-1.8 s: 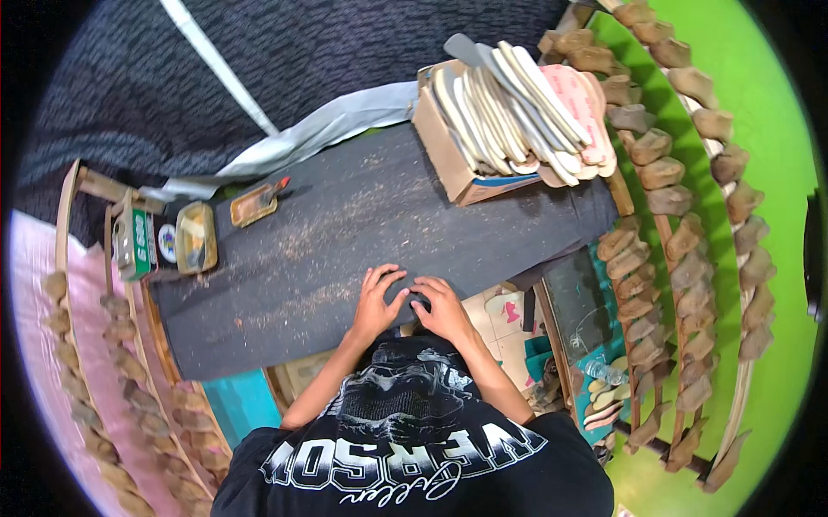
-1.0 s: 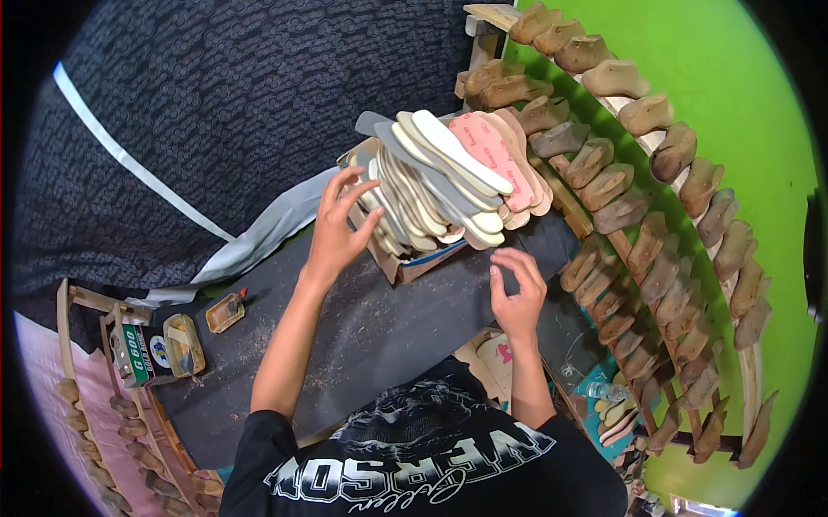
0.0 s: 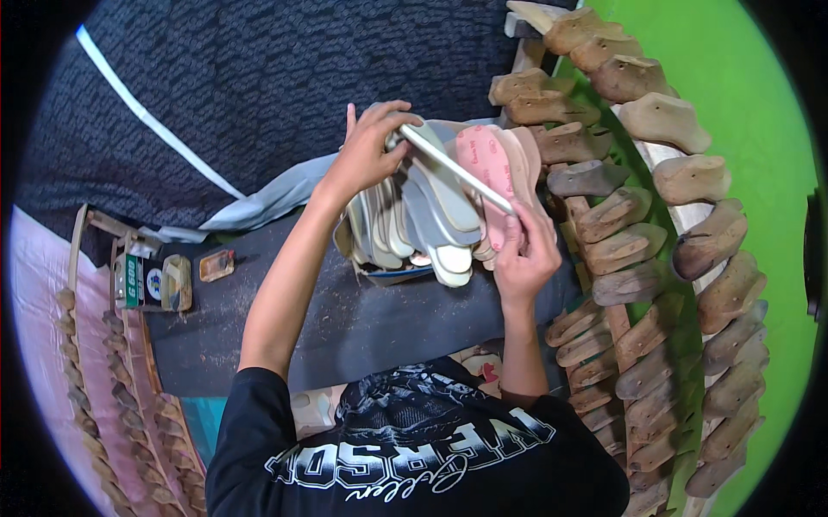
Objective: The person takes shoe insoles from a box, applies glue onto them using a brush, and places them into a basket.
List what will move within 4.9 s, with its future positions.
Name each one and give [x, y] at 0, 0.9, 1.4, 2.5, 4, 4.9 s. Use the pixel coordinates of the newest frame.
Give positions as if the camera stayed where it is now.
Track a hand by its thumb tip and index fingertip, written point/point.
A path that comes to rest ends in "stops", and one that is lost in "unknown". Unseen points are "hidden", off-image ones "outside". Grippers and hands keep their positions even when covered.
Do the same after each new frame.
tan and white shoe insole: [455, 168] [260, 329] [259, 329] [259, 329] [261, 337] [267, 337]
glue brush with red-tipped handle: [225, 261] [225, 261] [225, 261] [224, 258] [233, 328] [258, 314]
left hand: [399, 144]/[413, 125] [245, 341]/[235, 338] [247, 337]/[235, 324] [223, 280]/[210, 265] [255, 365]/[238, 333] [257, 369]/[241, 339]
right hand: [513, 219]/[515, 202] [293, 329]/[295, 320] [295, 321]/[297, 309] [246, 249]/[258, 239] [262, 327]/[265, 316] [292, 307]/[300, 298]

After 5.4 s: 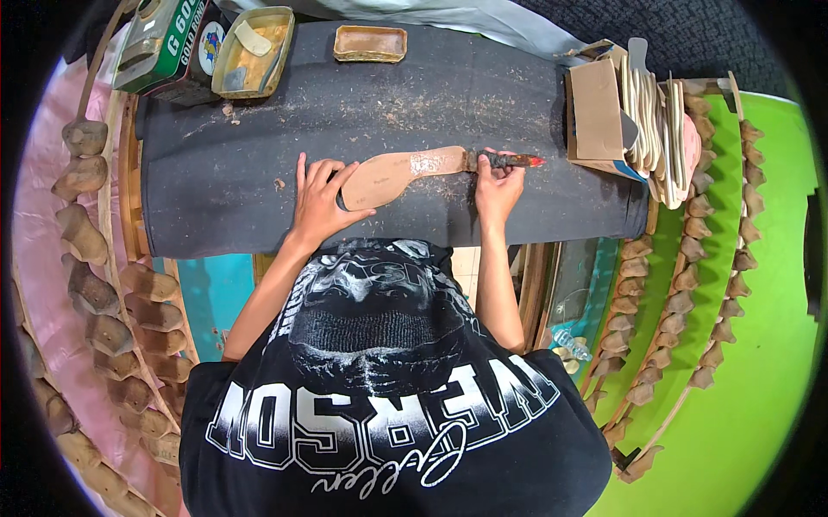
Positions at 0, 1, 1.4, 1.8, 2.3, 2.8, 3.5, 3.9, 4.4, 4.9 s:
tan and white shoe insole: [406, 169] [402, 170] [396, 172] [402, 171] [401, 169] [410, 144] stops
glue brush with red-tipped handle: [503, 160] [436, 165] [414, 162] [453, 142] [450, 137] [436, 60] [387, 29] [416, 55] [406, 142] [407, 125]
left hand: [370, 214]/[357, 165] [371, 213]/[357, 163] [372, 214]/[357, 163] [373, 211]/[359, 162] [375, 211]/[360, 163] [376, 181]/[363, 128] [370, 175]/[360, 116] [370, 176]/[362, 125] [372, 174]/[359, 135] [369, 174]/[358, 134]
right hand: [480, 156]/[498, 152] [421, 170]/[428, 164] [407, 165]/[413, 154] [435, 147]/[445, 139] [422, 141]/[436, 132] [409, 64]/[421, 53] [384, 41]/[388, 21] [396, 65]/[410, 54] [390, 146]/[402, 135] [391, 131]/[401, 119]

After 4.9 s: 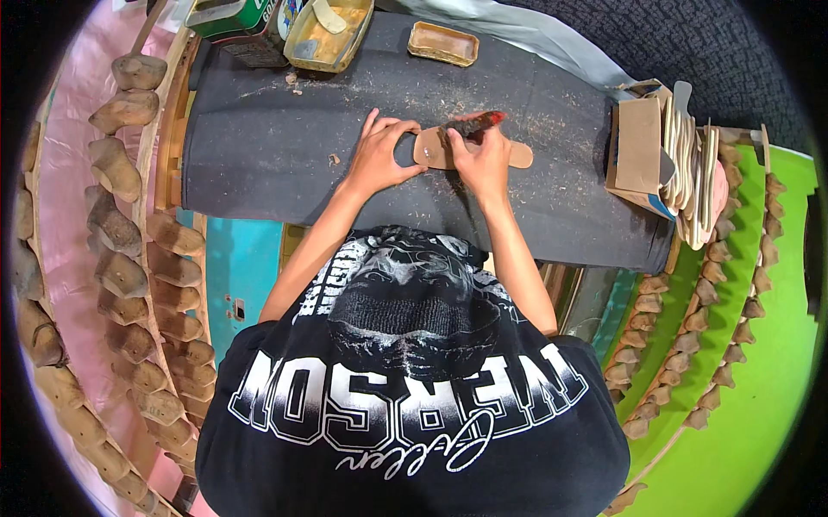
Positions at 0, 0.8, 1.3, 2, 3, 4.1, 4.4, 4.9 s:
glue brush with red-tipped handle: [472, 127] [518, 140] [446, 170] [447, 165] [491, 118] [441, 139] [431, 171] [440, 170]
right hand: [453, 130]/[464, 120] [498, 139]/[511, 133] [430, 173]/[438, 166] [433, 167]/[443, 159] [476, 123]/[489, 111] [442, 149]/[441, 139] [433, 180]/[430, 172] [441, 185]/[437, 175]

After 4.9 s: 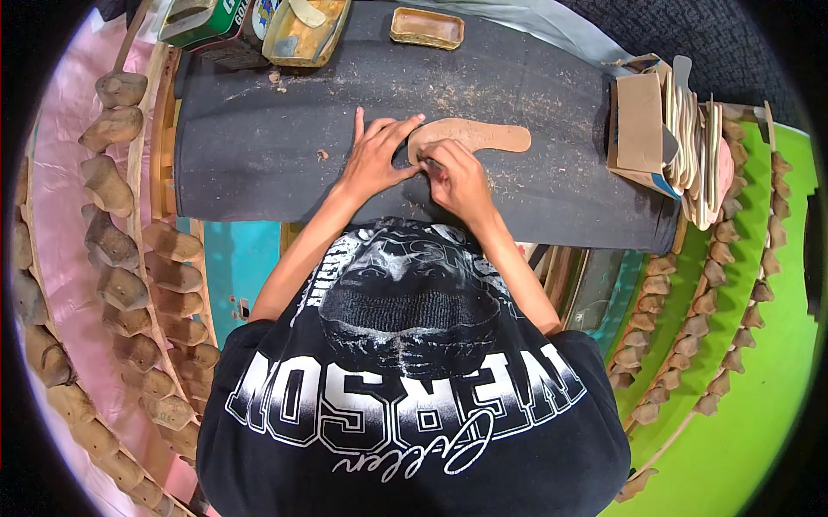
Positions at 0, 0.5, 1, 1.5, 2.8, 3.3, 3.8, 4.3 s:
glue brush with red-tipped handle: [431, 158] [479, 141] [551, 135] [522, 122] [560, 142] [424, 127] [420, 137] [437, 146]
left hand: [417, 168]/[423, 114] [418, 170]/[423, 118] [415, 170]/[418, 116] [414, 169]/[413, 114] [412, 171]/[409, 117] [411, 168]/[406, 115] [414, 166]/[406, 110] [414, 169]/[406, 117]
right hand: [433, 173]/[428, 163] [469, 143]/[476, 136] [528, 133]/[537, 131] [504, 126]/[516, 123] [543, 139]/[552, 137] [421, 138]/[429, 126] [418, 146]/[423, 131] [428, 156]/[432, 144]

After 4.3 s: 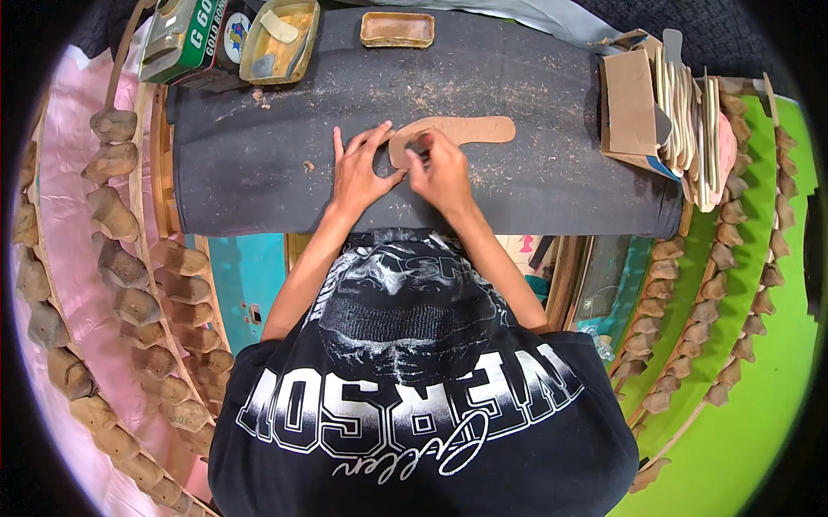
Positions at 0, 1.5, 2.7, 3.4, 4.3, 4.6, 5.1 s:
glue brush with red-tipped handle: [419, 146] [425, 116] [483, 134] [471, 115] [423, 149] [497, 123] [493, 120]
right hand: [412, 157]/[413, 145] [422, 135]/[424, 120] [466, 143]/[475, 135] [449, 129]/[451, 116] [425, 155]/[424, 144] [478, 127]/[486, 118] [469, 134]/[478, 128]

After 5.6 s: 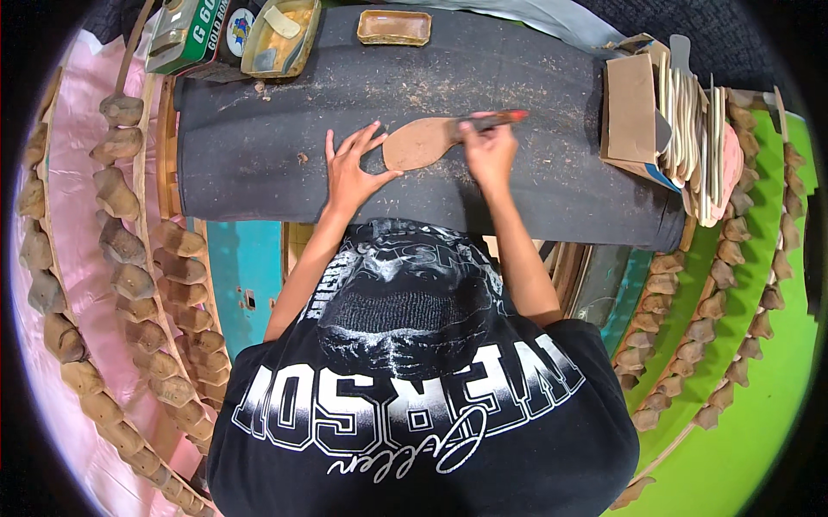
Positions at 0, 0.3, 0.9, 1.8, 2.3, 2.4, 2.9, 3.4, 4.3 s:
glue brush with red-tipped handle: [490, 123] [523, 118] [487, 103] [474, 114] [514, 122] [454, 129] [490, 130] [504, 133] [506, 120]
right hand: [472, 121]/[485, 113] [499, 110]/[511, 108] [456, 106]/[468, 100] [448, 117]/[460, 110] [488, 118]/[500, 116] [435, 134]/[448, 130] [465, 133]/[479, 127] [477, 133]/[488, 128] [472, 118]/[485, 112]

